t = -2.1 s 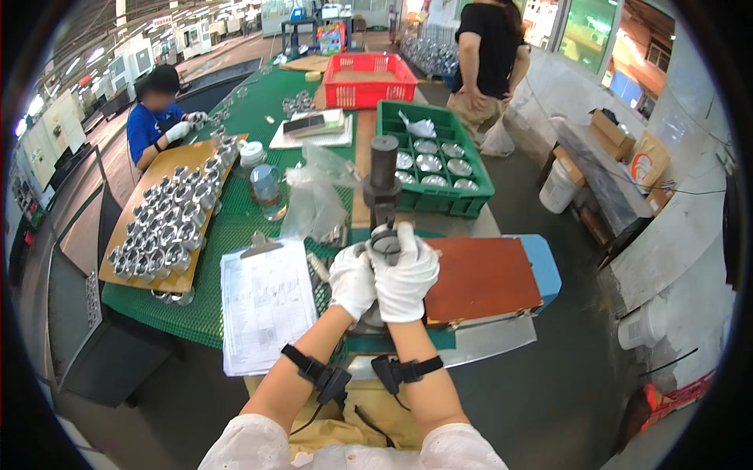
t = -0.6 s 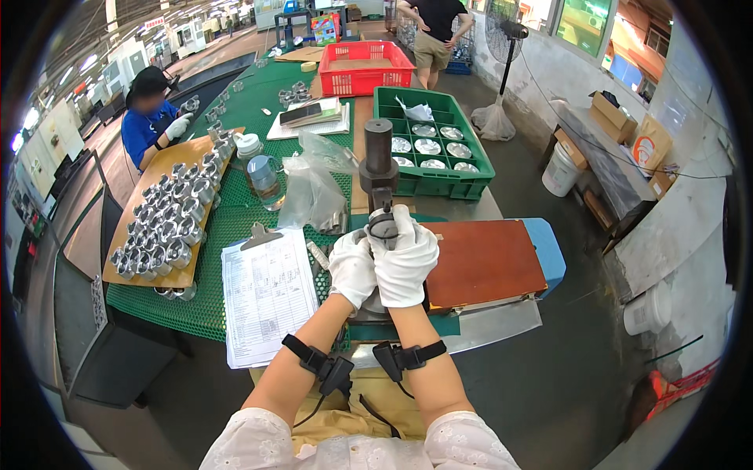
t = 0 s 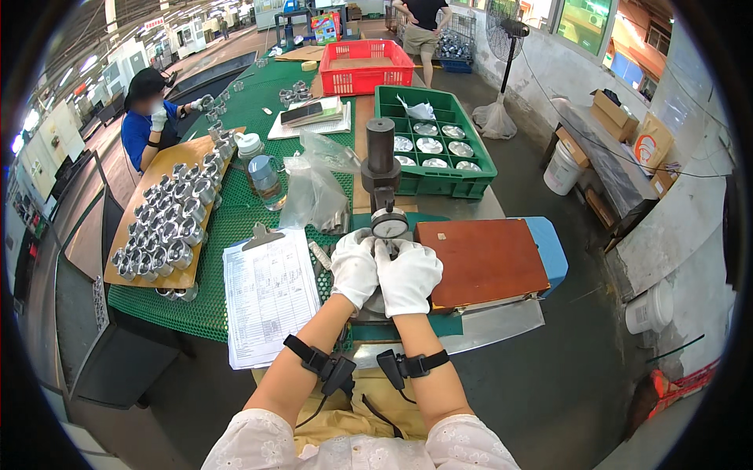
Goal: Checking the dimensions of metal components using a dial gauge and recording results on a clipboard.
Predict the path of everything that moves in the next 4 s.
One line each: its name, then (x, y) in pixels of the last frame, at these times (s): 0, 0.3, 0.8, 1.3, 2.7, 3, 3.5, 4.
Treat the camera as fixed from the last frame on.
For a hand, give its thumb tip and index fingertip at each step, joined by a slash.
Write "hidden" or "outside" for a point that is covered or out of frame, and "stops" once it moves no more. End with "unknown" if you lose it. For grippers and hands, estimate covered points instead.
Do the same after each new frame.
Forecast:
small metal gauge block: hidden hidden hidden (385, 260) hidden hidden (452, 240) (452, 240)
left hand: (378, 250)/(373, 238) (379, 250)/(374, 241) (378, 250)/(374, 241) (383, 271)/(379, 257) (281, 274)/(271, 269) stops
right hand: (380, 247)/(400, 247) (384, 247)/(399, 253) (384, 246)/(397, 253) (389, 265)/(399, 270) (457, 231)/(467, 216) (456, 238)/(467, 221) (466, 226)/(474, 222) (471, 226)/(476, 222)

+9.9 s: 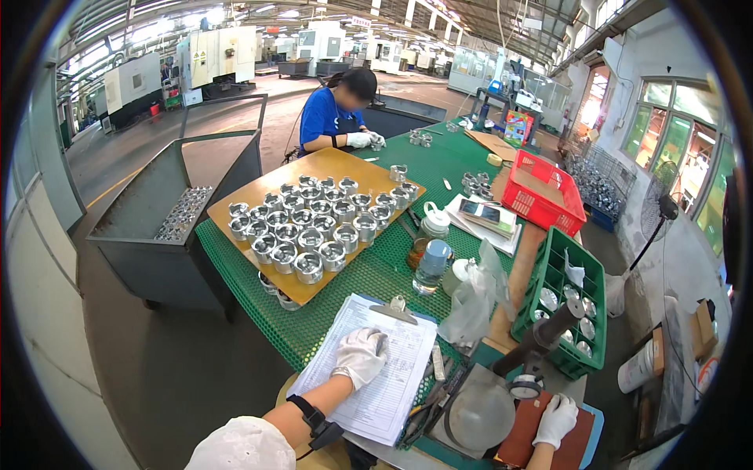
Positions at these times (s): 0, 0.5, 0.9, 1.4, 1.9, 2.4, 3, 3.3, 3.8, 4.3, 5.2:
left hand: (385, 348)/(382, 337) (388, 347)/(385, 335) (385, 358)/(383, 339) (386, 361)/(385, 339) (390, 348)/(386, 325) (393, 326)/(383, 301) (387, 307)/(376, 290) stops
right hand: (558, 398)/(561, 398) (553, 402)/(561, 397) (545, 413)/(558, 404) (547, 413)/(561, 401) (556, 408)/(570, 393) (570, 399)/(589, 391) (570, 403)/(578, 397) (570, 403)/(574, 399) stops

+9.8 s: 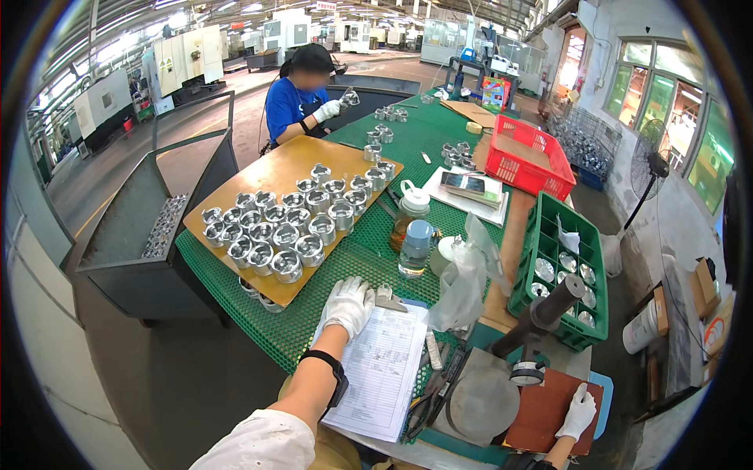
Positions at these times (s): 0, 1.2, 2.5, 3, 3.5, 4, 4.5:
left hand: (371, 293)/(364, 283) (370, 293)/(364, 283) (371, 292)/(365, 283) (371, 293)/(365, 283) (371, 293)/(365, 283) (360, 246)/(354, 236) (343, 251)/(358, 233)

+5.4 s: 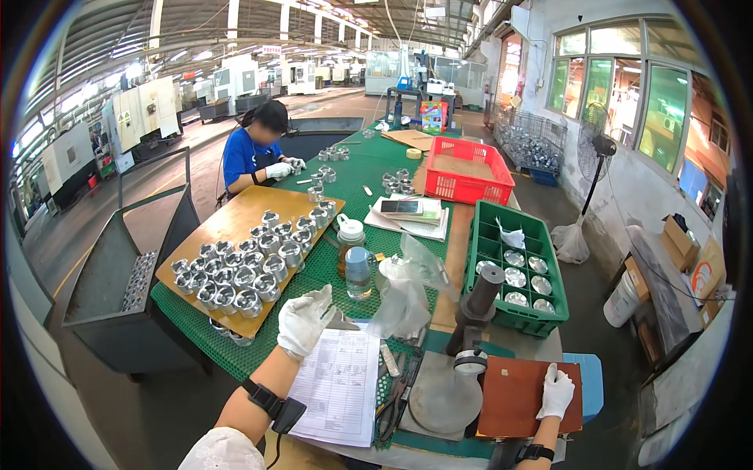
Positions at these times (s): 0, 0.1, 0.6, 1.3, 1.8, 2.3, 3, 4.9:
left hand: (308, 301)/(313, 295) (307, 302)/(313, 296) (296, 322)/(318, 325) stops

